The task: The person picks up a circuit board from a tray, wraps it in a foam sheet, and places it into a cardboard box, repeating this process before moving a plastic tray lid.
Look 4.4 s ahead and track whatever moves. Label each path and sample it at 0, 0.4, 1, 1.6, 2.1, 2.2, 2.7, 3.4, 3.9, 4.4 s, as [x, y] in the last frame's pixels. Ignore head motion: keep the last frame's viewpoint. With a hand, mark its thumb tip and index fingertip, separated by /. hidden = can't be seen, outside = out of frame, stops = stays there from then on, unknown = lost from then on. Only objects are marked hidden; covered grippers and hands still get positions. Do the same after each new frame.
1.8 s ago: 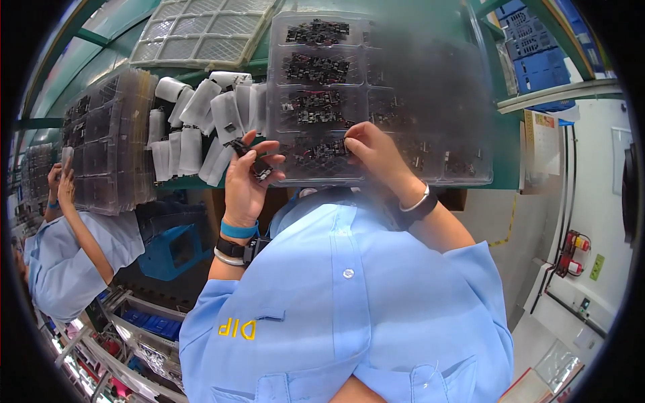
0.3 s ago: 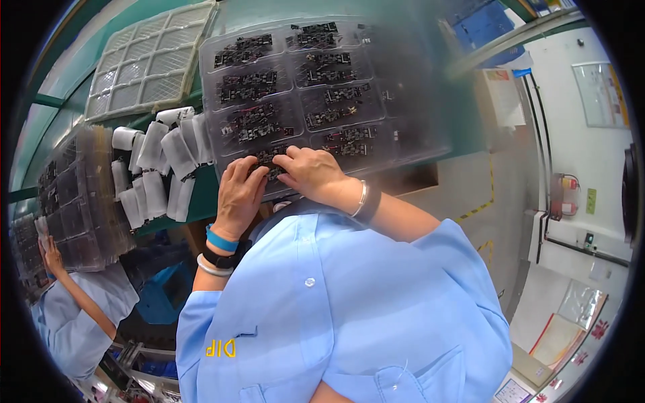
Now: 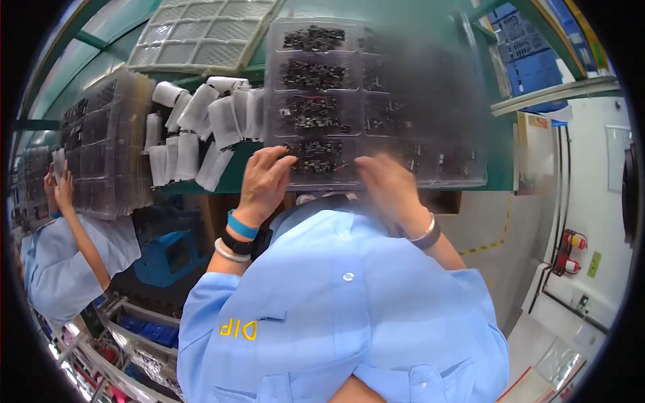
yellowish clear plastic compartment tray: [202, 32] [202, 32] [202, 32] [202, 32] [195, 34] [192, 37] [179, 19] [169, 31] [166, 27] [162, 34]
left hand: [280, 170]/[288, 160] [269, 166]/[277, 156] [263, 165]/[269, 152] [241, 135]/[241, 122] [236, 74]/[231, 72] [235, 74]/[232, 71] [215, 47]/[209, 46] [161, 96]/[158, 92] [180, 69]/[184, 65] [187, 71]/[191, 71]
right hand: [365, 172]/[362, 162] [445, 163]/[444, 154] [450, 163]/[446, 155] [453, 158]/[451, 152] [436, 165]/[434, 157] [439, 169]/[436, 161] [317, 62]/[304, 45] [211, 60]/[202, 44] [192, 61]/[181, 45] [182, 67]/[182, 62]

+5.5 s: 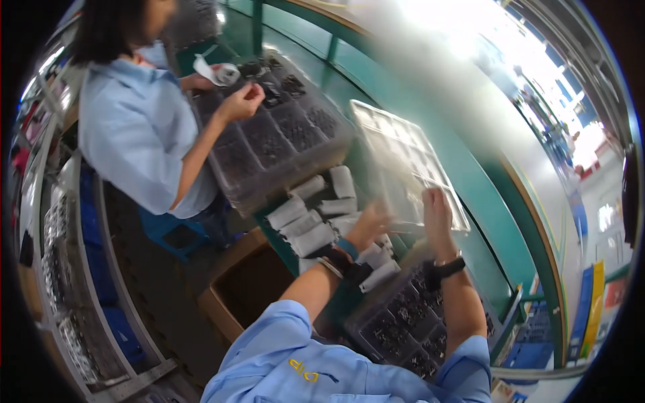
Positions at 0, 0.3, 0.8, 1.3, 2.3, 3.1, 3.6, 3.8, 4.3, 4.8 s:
yellowish clear plastic compartment tray: [406, 163] [420, 175] [426, 180] [432, 187] [472, 245] outside hidden hidden outside outside
clear plastic compartment tray: [388, 181] [403, 192] [402, 195] [406, 209] [420, 240] [336, 393] outside outside [152, 402] [162, 402]
left hand: [393, 215]/[390, 201] [393, 214]/[394, 207] [398, 214]/[398, 205] [390, 216]/[389, 210] [398, 241]/[404, 226] outside outside outside outside outside
right hand: [426, 194]/[427, 195] [429, 190]/[432, 191] [422, 214]/[425, 210] [438, 196]/[440, 194] [453, 284]/[455, 279] outside outside unknown

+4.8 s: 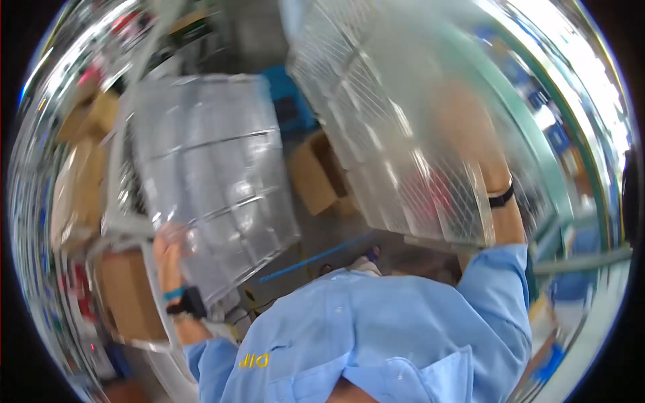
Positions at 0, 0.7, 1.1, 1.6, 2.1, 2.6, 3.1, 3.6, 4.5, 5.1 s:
yellowish clear plastic compartment tray: [388, 126] [574, 220] [586, 194] [530, 175] [517, 192] [496, 186] [502, 203] [494, 189] [480, 188] [483, 194]
clear plastic compartment tray: [212, 181] [233, 90] [249, 69] [270, 61] [346, 32] [503, 36] [539, 31] [536, 38] hidden hidden
left hand: [176, 240]/[168, 222] [166, 183]/[155, 152] [192, 171]/[177, 140] [215, 172]/[185, 142] [262, 153]/[235, 112] [476, 54]/[481, 28] [574, 78]/[571, 62] [563, 98]/[557, 109] [432, 119]/[432, 120] [423, 118]/[424, 115]

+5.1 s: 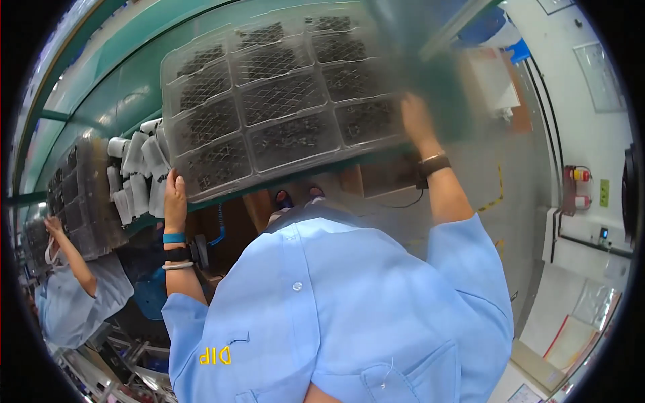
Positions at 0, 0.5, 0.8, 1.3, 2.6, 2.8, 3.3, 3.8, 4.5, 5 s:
yellowish clear plastic compartment tray: [285, 101] [280, 97] [282, 92] [274, 89] stops
white foam wrapping sheet: [154, 157] [154, 157] [154, 157] [149, 159] [175, 117] [196, 113] [214, 120] [212, 115] [216, 106] [211, 111]
left hand: [180, 179]/[176, 169] [177, 142]/[161, 126] [212, 132]/[198, 111] [154, 152]/[144, 141] [163, 123]/[160, 108] [189, 114]/[178, 100] [213, 120]/[191, 107] [229, 125]/[196, 103] [232, 117]/[201, 91] [221, 119]/[194, 99]
right hand: [403, 102]/[405, 94] [391, 71]/[400, 54] [373, 71]/[376, 53] [313, 97]/[300, 71] [207, 136]/[190, 105] [222, 125]/[210, 93] [245, 126]/[228, 101] [237, 119]/[234, 113] [241, 117]/[237, 108] [238, 112]/[235, 102]

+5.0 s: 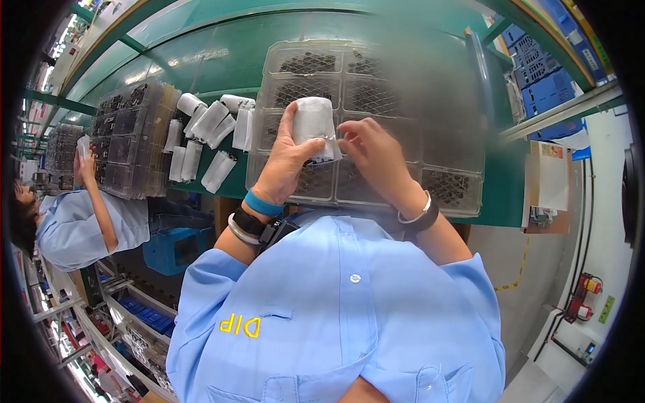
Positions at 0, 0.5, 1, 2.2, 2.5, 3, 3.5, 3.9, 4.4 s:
white foam wrapping sheet: [314, 128] [311, 121] [320, 116] [327, 138] [317, 129] [318, 123] [369, 109] [419, 89] [464, 68]
bundle of black circuit boards with red wires: hidden hidden hidden hidden hidden hidden [365, 109] [369, 119] [376, 117]
left hand: [325, 143]/[299, 105] [325, 139]/[292, 92] [318, 135]/[297, 101] [329, 157]/[325, 126] [312, 147]/[315, 119] [321, 144]/[307, 109] [334, 125]/[352, 111] [365, 105]/[377, 107] [393, 116]/[382, 107]
right hand: [344, 144]/[343, 132] [326, 144]/[326, 133] [333, 135]/[340, 126] [334, 149]/[334, 142] [358, 124]/[349, 126] [337, 127]/[341, 121] [427, 100]/[419, 94] [475, 64]/[458, 61] [510, 35]/outside

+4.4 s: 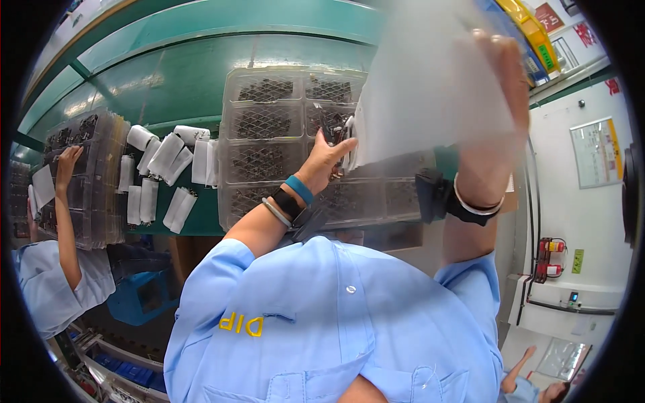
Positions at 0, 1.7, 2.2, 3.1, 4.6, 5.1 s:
white foam wrapping sheet: [428, 96] [463, 186] [429, 168] [435, 152] [340, 195] [334, 242]
left hand: [356, 138]/[339, 128] [368, 217]/[377, 186] [397, 176]/[399, 157] [402, 167]/[395, 150] [300, 195]/[297, 185] [318, 226]/[327, 215]
right hand: [482, 81]/[500, 42] [521, 189]/[520, 184] [488, 192]/[473, 197] [491, 161]/[485, 163] [412, 198]/[401, 197] [375, 231]/[357, 235]

